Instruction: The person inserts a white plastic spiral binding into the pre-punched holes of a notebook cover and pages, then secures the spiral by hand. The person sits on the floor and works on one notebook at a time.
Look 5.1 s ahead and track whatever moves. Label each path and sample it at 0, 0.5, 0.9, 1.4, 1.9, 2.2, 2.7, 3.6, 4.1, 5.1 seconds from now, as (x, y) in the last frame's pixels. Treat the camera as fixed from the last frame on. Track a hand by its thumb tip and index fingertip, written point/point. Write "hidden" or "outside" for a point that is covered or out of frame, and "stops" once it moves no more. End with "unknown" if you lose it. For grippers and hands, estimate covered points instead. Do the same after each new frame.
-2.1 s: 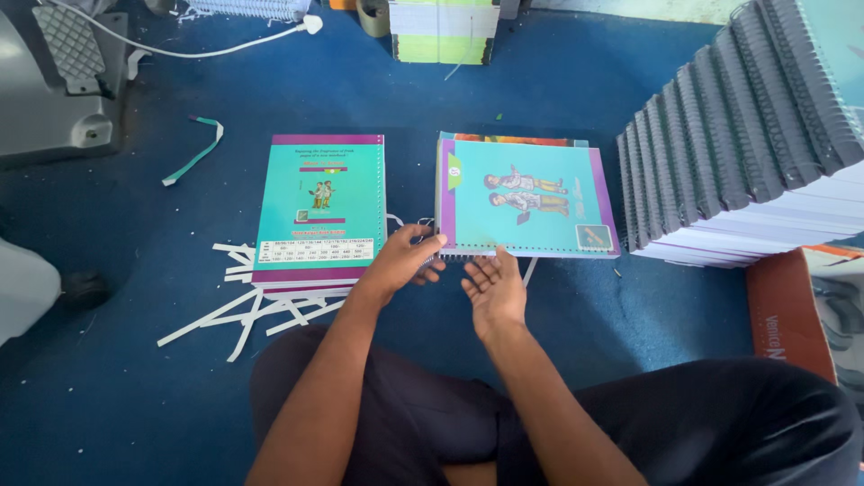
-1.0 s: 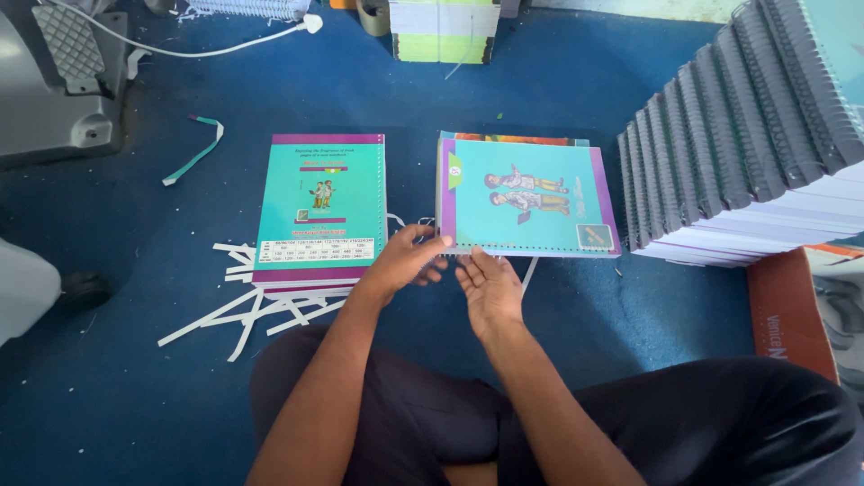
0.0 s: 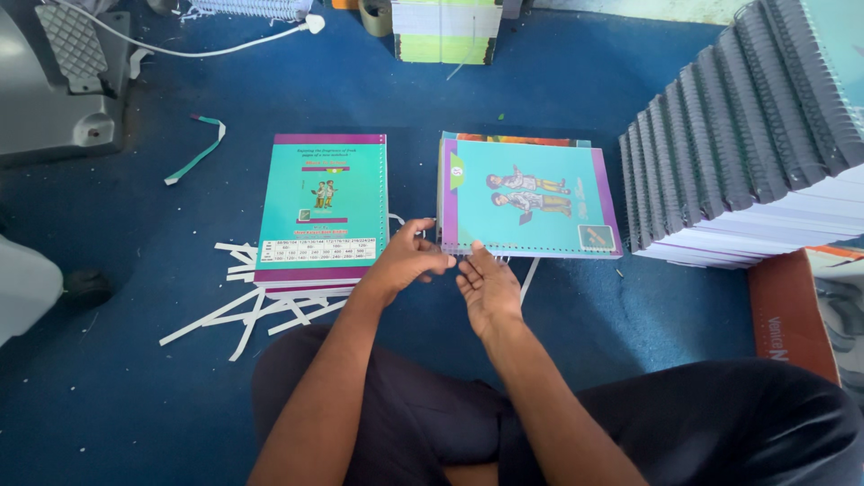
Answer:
left hand: (454, 258)/(433, 225) (449, 240)/(434, 235) (451, 247)/(429, 230) (455, 255)/(435, 228) (449, 240)/(433, 234) (452, 260)/(431, 223) (449, 240)/(435, 233) (449, 238)/(438, 234) (454, 253)/(431, 227) (446, 235)/(432, 231)
right hand: (479, 244)/(477, 250) (482, 248)/(471, 248) (488, 239)/(474, 256) (499, 248)/(483, 254) (510, 249)/(488, 253) (512, 247)/(490, 254) (502, 248)/(488, 245) (484, 251)/(483, 244) (488, 239)/(475, 247) (493, 251)/(481, 247)

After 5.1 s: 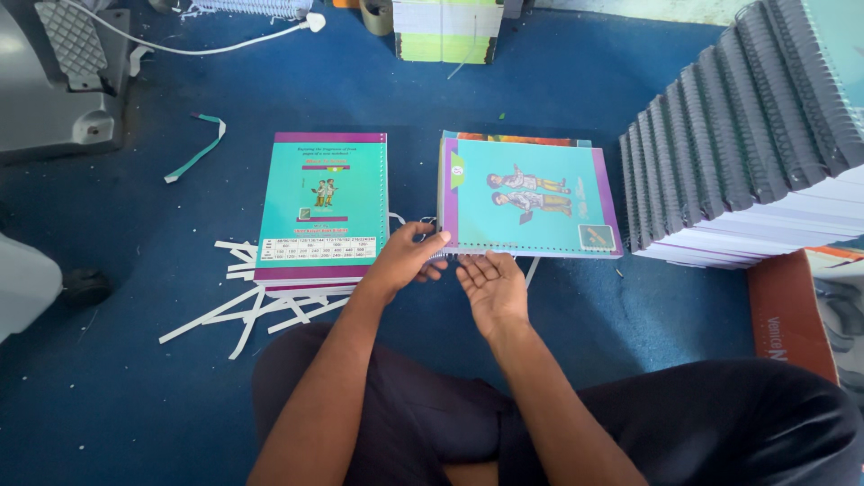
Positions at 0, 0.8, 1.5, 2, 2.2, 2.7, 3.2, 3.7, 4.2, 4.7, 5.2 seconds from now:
left hand: (447, 235)/(432, 231) (451, 238)/(434, 230) (455, 248)/(435, 229) (454, 257)/(435, 224) (453, 250)/(432, 227) (454, 258)/(436, 223) (450, 238)/(435, 233) (452, 243)/(432, 229) (455, 259)/(437, 223) (450, 239)/(431, 230) (450, 238)/(437, 234)
right hand: (494, 251)/(482, 247) (518, 248)/(490, 248) (518, 246)/(496, 249) (521, 242)/(494, 256) (507, 243)/(493, 243) (494, 242)/(491, 247) (490, 250)/(492, 244) (492, 246)/(486, 247) (488, 246)/(487, 250) (494, 249)/(485, 246) (523, 248)/(492, 248)

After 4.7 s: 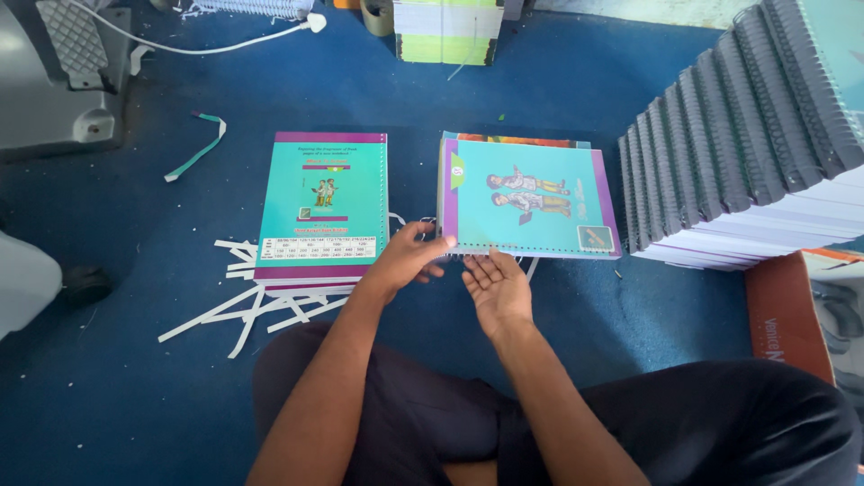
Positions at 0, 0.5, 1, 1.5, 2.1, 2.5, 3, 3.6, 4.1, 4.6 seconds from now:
left hand: (452, 240)/(432, 231) (452, 239)/(438, 235) (456, 240)/(423, 214) (475, 265)/(482, 266) (465, 245)/(462, 249) (461, 238)/(461, 248) (468, 251)/(466, 250) (458, 248)/(462, 244) (459, 239)/(461, 255) (474, 250)/(473, 250)
right hand: (496, 250)/(486, 248) (525, 249)/(493, 249) (522, 241)/(497, 261) (521, 238)/(501, 253) (525, 244)/(510, 248) (510, 257)/(514, 243) (510, 251)/(507, 241) (508, 244)/(507, 250) (498, 257)/(503, 241) (506, 245)/(501, 255)

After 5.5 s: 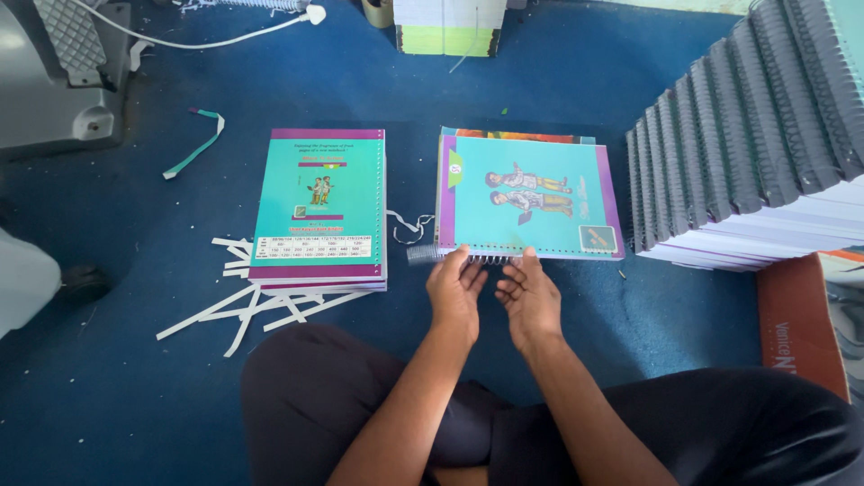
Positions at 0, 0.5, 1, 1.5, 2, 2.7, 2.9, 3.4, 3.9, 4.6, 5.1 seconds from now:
right hand: (532, 252)/(513, 264) (530, 249)/(513, 255) (529, 253)/(516, 259) (518, 251)/(510, 250) (516, 253)/(507, 251) (503, 259)/(508, 245) (508, 250)/(507, 251) (495, 264)/(496, 254) (502, 256)/(500, 260) (522, 250)/(508, 259) (531, 252)/(515, 261)

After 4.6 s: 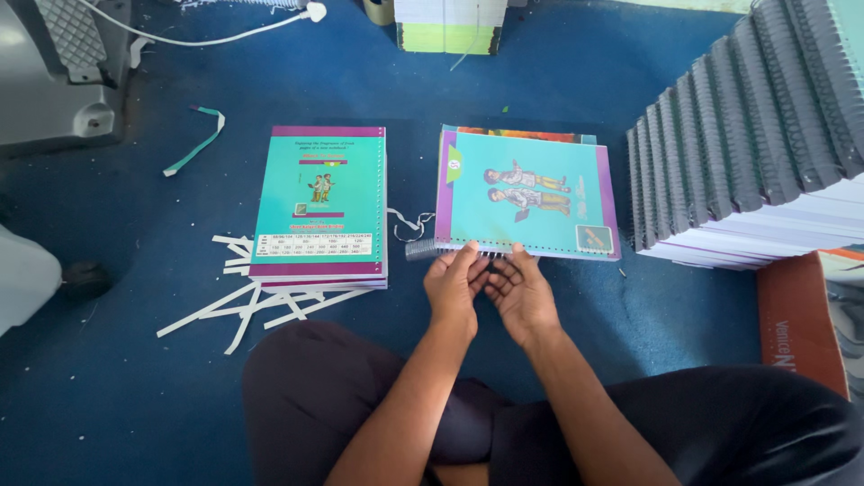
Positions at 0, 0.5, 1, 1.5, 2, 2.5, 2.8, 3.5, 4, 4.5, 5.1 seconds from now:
left hand: (471, 245)/(469, 250) (455, 243)/(461, 243) (454, 245)/(455, 249) (460, 243)/(459, 242) (462, 239)/(459, 245) (453, 248)/(455, 241) (455, 240)/(453, 248) (464, 245)/(462, 246) (455, 243)/(452, 244) (453, 237)/(454, 245) (460, 238)/(458, 245)
right hand: (521, 248)/(507, 257) (530, 249)/(514, 259) (521, 250)/(508, 250) (512, 250)/(508, 251) (501, 259)/(509, 240) (510, 250)/(507, 253) (507, 256)/(499, 254) (510, 249)/(500, 257) (516, 247)/(502, 261) (533, 246)/(514, 259) (537, 245)/(516, 251)

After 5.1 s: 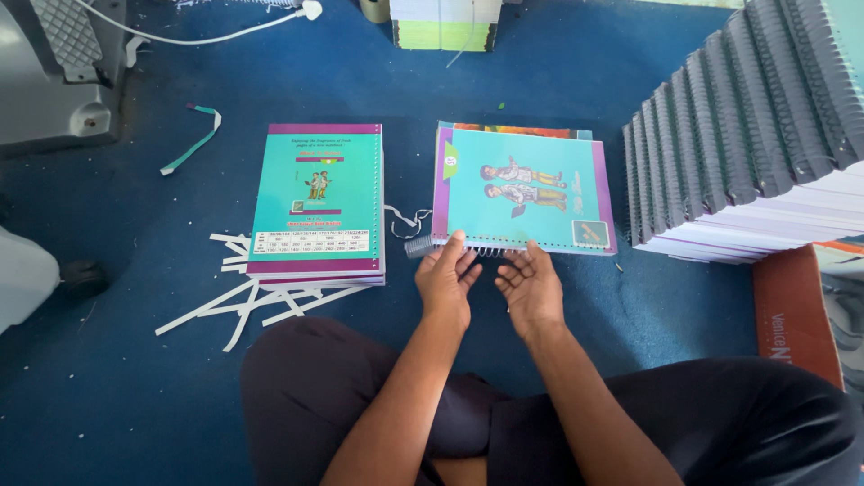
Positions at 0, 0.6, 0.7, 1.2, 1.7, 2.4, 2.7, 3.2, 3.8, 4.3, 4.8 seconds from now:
left hand: (458, 235)/(456, 243) (456, 235)/(457, 243) (454, 232)/(459, 242) (472, 248)/(467, 237) (453, 237)/(461, 236) (456, 233)/(458, 244) (461, 244)/(459, 238) (463, 236)/(460, 244) (460, 235)/(460, 244) (456, 240)/(456, 240) (451, 244)/(454, 238)
right hand: (535, 242)/(515, 248) (509, 252)/(510, 237) (505, 252)/(509, 236) (515, 240)/(506, 249) (507, 250)/(500, 249) (508, 248)/(499, 250) (513, 243)/(500, 256) (517, 251)/(509, 251) (536, 243)/(515, 248) (544, 238)/(529, 262) (544, 241)/(525, 249)

